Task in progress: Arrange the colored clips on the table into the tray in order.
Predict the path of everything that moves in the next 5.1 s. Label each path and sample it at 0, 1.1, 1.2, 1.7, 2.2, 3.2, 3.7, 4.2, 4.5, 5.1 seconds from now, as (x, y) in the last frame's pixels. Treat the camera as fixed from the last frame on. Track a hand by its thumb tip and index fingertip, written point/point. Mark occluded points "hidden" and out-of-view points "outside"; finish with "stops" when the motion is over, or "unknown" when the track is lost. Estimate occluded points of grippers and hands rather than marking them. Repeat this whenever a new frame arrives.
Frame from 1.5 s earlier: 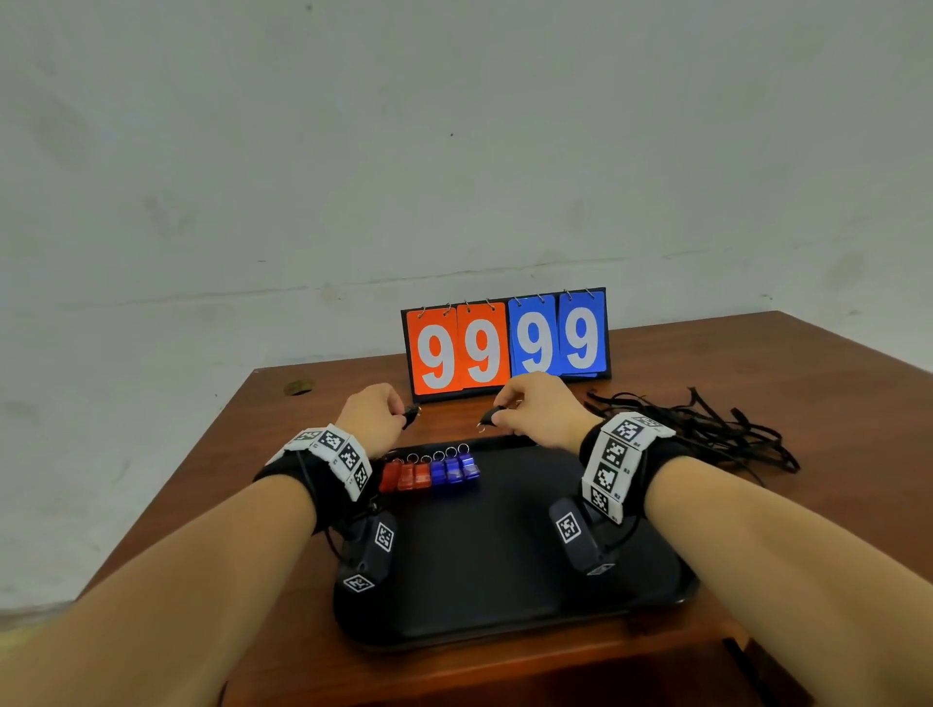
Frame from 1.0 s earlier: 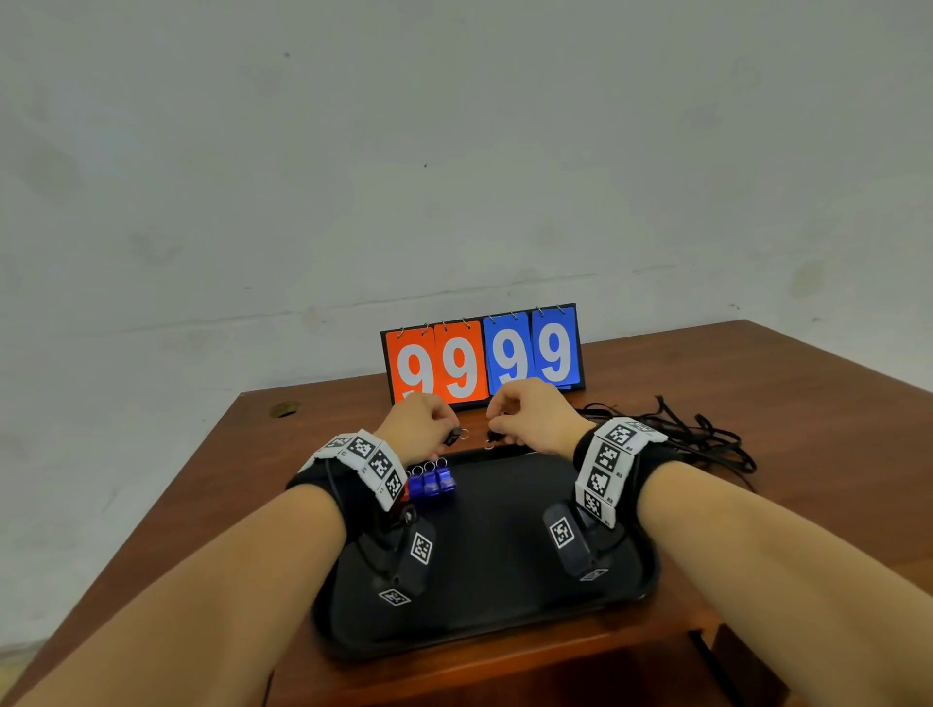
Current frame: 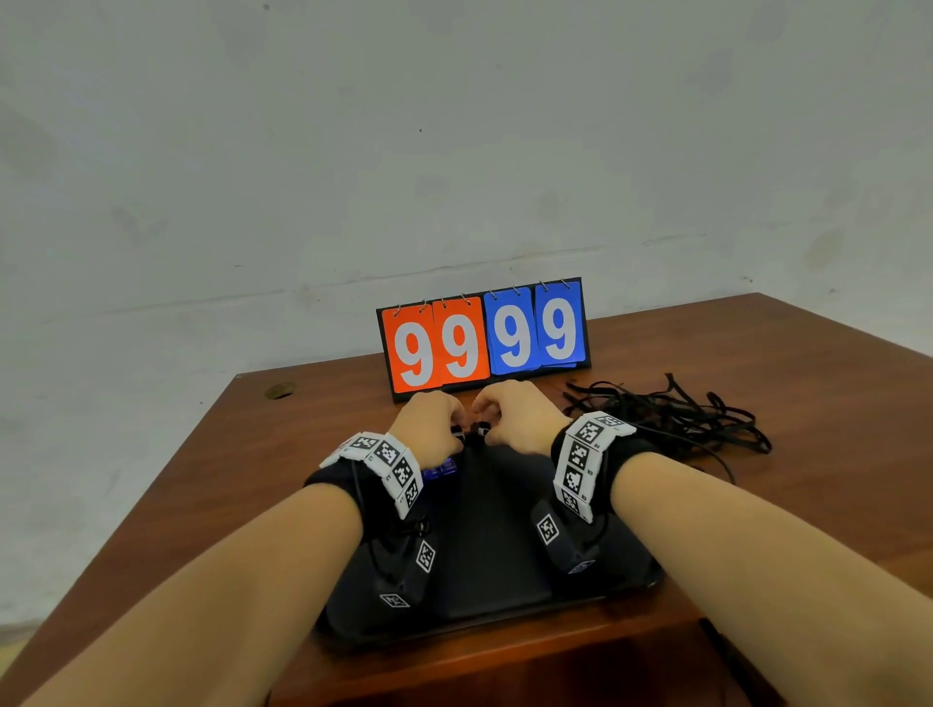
black binder clip: (458, 431) (463, 459) stops
black binder clip: (481, 429) (475, 453) (474, 453) (469, 455) (475, 461) stops
black binder clip: hidden hidden hidden hidden hidden (481, 391) (483, 408) (508, 417) (497, 427) (496, 450)
left hand: (461, 440)/(464, 421) (458, 470)/(455, 445) (458, 469)/(453, 448) (458, 469)/(452, 449) (455, 433)/(452, 433) (443, 413)/(449, 403) (503, 422)/(488, 395) (509, 432)/(507, 404) (493, 435)/(495, 410) (466, 462)/(468, 440)
right hand: (487, 441)/(474, 406) (478, 466)/(468, 434) (475, 467)/(466, 440) (466, 468)/(462, 444) (506, 397)/(491, 393) (498, 395)/(486, 395) (496, 412)/(485, 398) (515, 425)/(511, 407) (506, 434)/(501, 417) (501, 457)/(495, 439)

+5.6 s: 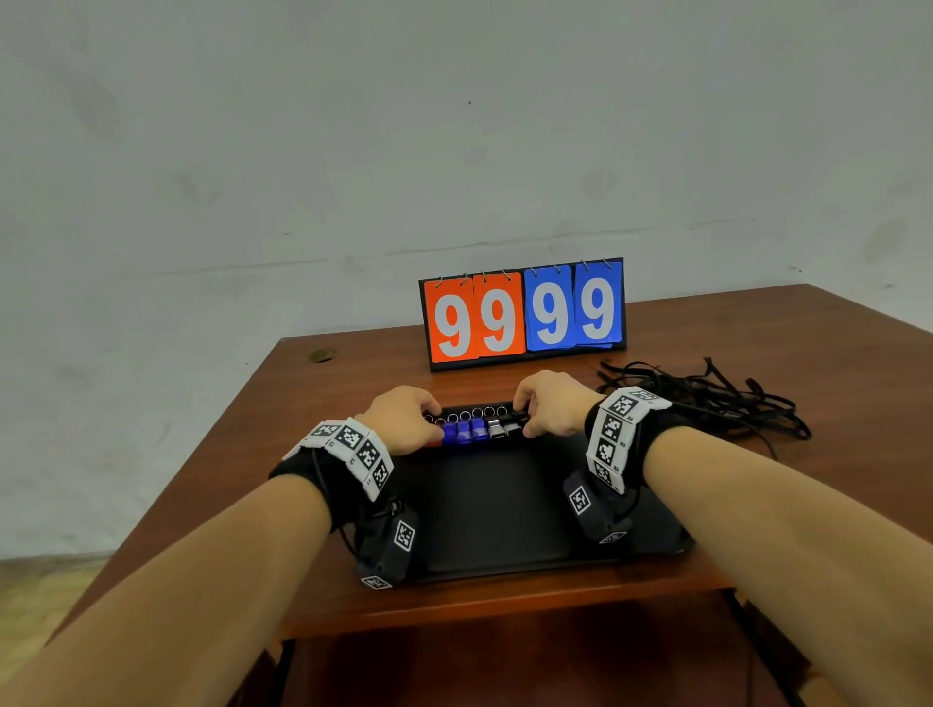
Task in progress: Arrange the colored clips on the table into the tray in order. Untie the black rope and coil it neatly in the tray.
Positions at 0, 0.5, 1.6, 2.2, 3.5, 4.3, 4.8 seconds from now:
black rope: (714, 402) (714, 402) (714, 402) (714, 402) (679, 411) (694, 314) (710, 313)
left hand: (444, 433)/(442, 412) (429, 441)/(437, 420) (614, 430)/(621, 408) (715, 457)/(719, 441) (712, 359)/(705, 368) (700, 293)/(708, 293) (684, 298)/(689, 299)
right hand: (524, 433)/(515, 408) (516, 435)/(505, 411) (738, 430)/(722, 398) (850, 477)/(827, 444) (766, 392)/(759, 395) (771, 333)/(761, 333) (829, 317)/(818, 316)

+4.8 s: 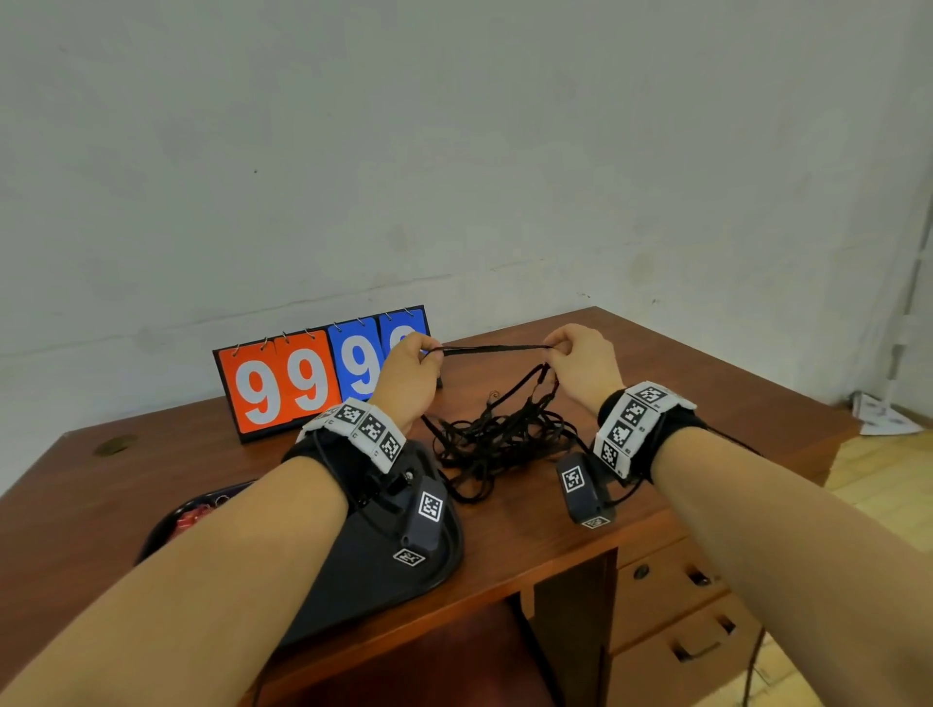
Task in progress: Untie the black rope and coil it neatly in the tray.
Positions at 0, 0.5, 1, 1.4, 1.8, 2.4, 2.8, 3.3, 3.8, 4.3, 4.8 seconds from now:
black rope: (493, 348) (497, 326) (497, 367) (501, 388) (489, 363) (442, 330) (443, 354) (413, 335) (392, 351) (308, 397) (263, 484)
left hand: (434, 346)/(440, 345) (438, 354)/(446, 350) (486, 350)/(482, 354) (509, 375)/(502, 368) (475, 347)/(472, 349) (377, 304)/(377, 306) (420, 320)/(418, 321) (301, 317)/(303, 318) (236, 336)/(240, 336) (92, 399)/(84, 398) (46, 530)/(31, 536)
right hand: (551, 346)/(545, 346) (544, 332)/(538, 336) (503, 353)/(505, 365) (502, 368)/(503, 380) (509, 342)/(505, 344) (475, 343)/(464, 343) (413, 368)/(406, 329) (504, 352)/(494, 362) (523, 361)/(505, 364) (481, 393)/(471, 396) (433, 444)/(432, 447)

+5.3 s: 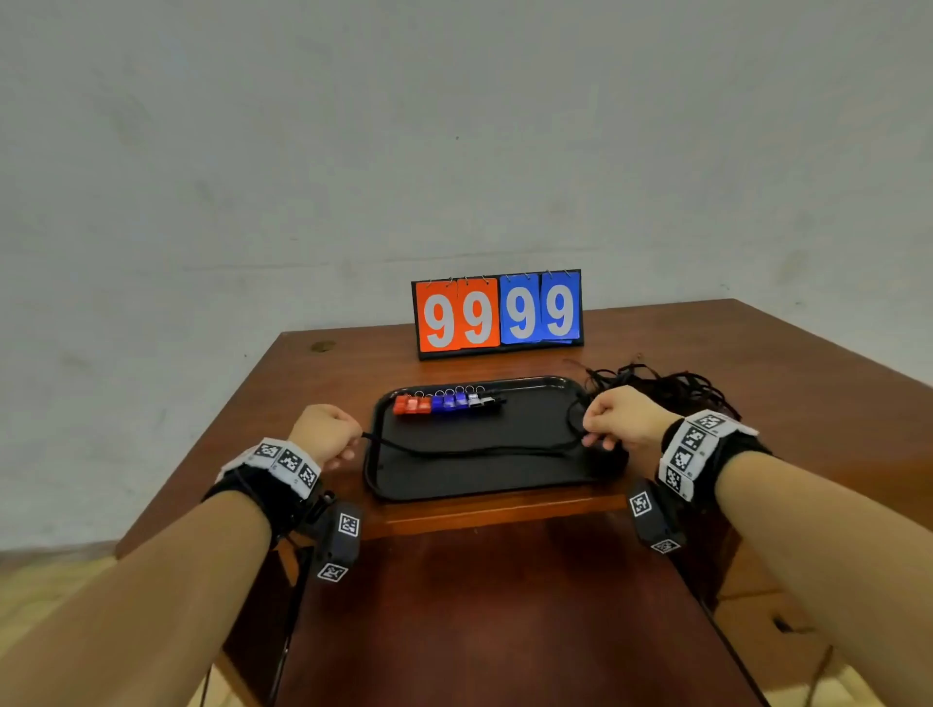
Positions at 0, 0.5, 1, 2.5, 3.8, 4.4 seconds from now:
black rope: (474, 450) (483, 434) (496, 436) (701, 371) stops
black rope: (674, 391) (674, 391) (674, 391) (639, 387) (671, 381) (668, 382)
left hand: (353, 433)/(357, 435) (364, 436)/(366, 440) (364, 442)/(366, 446) (578, 400)/(589, 397) (618, 388)/(628, 391) (613, 391)/(624, 394)
right hand: (589, 424)/(590, 430) (596, 410)/(594, 416) (604, 420)/(609, 426) (636, 422)/(618, 393) (678, 396)/(655, 392) (684, 401)/(666, 402)

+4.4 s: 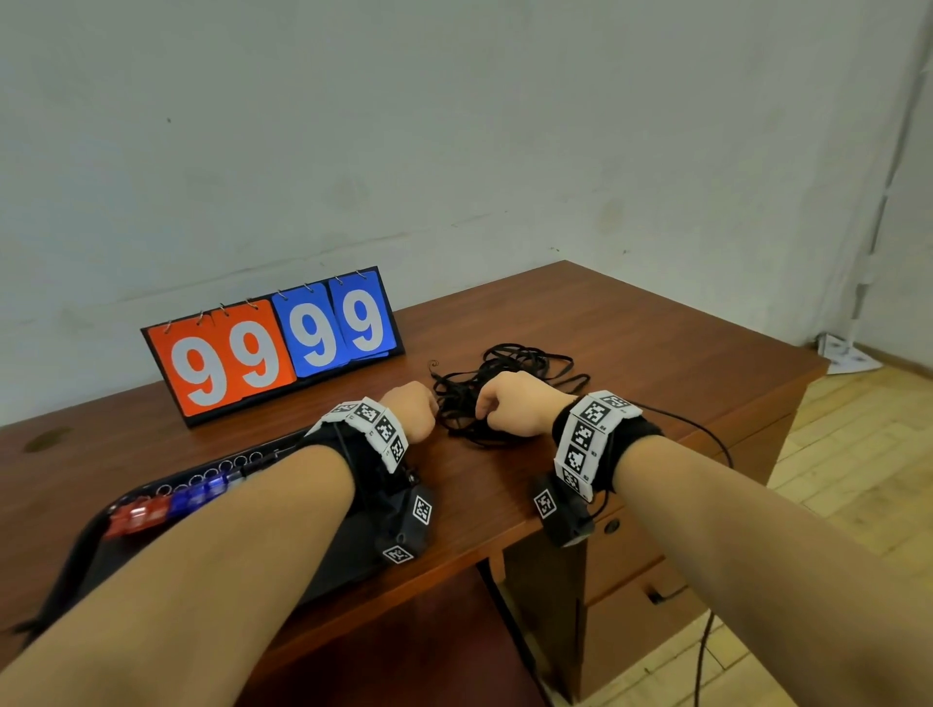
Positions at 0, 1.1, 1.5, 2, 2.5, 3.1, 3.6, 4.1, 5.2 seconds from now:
black rope: (461, 402) (428, 353) (391, 343) (359, 338) (345, 349) (418, 385) (453, 410) (458, 418) (450, 413)
left hand: (417, 418)/(437, 414) (403, 341)/(414, 342) (308, 329)/(321, 332) (211, 308)/(225, 312) (154, 319)/(175, 319) (378, 345)/(396, 353) (437, 377)/(452, 380) (440, 382)/(457, 384) (424, 385)/(445, 386)
right hand: (494, 412)/(477, 417) (421, 364)/(421, 375) (462, 350)/(453, 359) (485, 353)/(475, 359) (498, 371)/(489, 379) (436, 356)/(430, 371) (445, 369)/(431, 371) (443, 384)/(434, 395) (474, 370)/(457, 377)

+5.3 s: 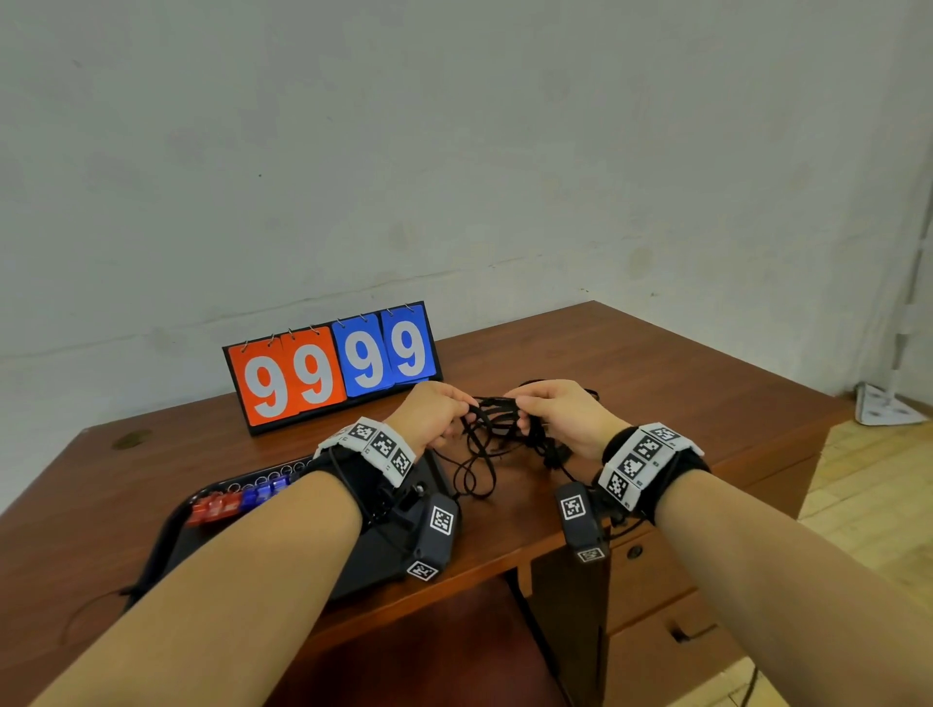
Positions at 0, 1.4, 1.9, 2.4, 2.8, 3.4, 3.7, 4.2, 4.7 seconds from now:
black rope: (336, 530) (336, 530) (336, 530) (336, 530) (336, 530) (336, 530) (327, 549) (324, 550) (318, 550)
black rope: (488, 427) (445, 419) (313, 491) (232, 498) (286, 508) (299, 553) (308, 548) stops
left hand: (462, 406)/(479, 407) (413, 381)/(435, 384) (107, 470)/(146, 455) outside (75, 568)/(74, 571) (127, 598)/(126, 590) (172, 595)/(174, 558) (167, 592)/(181, 554) (164, 592)/(166, 596)
right hand: (521, 402)/(504, 401) (454, 362)/(439, 358) (462, 374)/(453, 374) (443, 444)/(441, 444) (457, 454)/(456, 459) (445, 497)/(446, 495) (424, 523)/(423, 480) (433, 515)/(431, 496) (445, 505)/(441, 505)

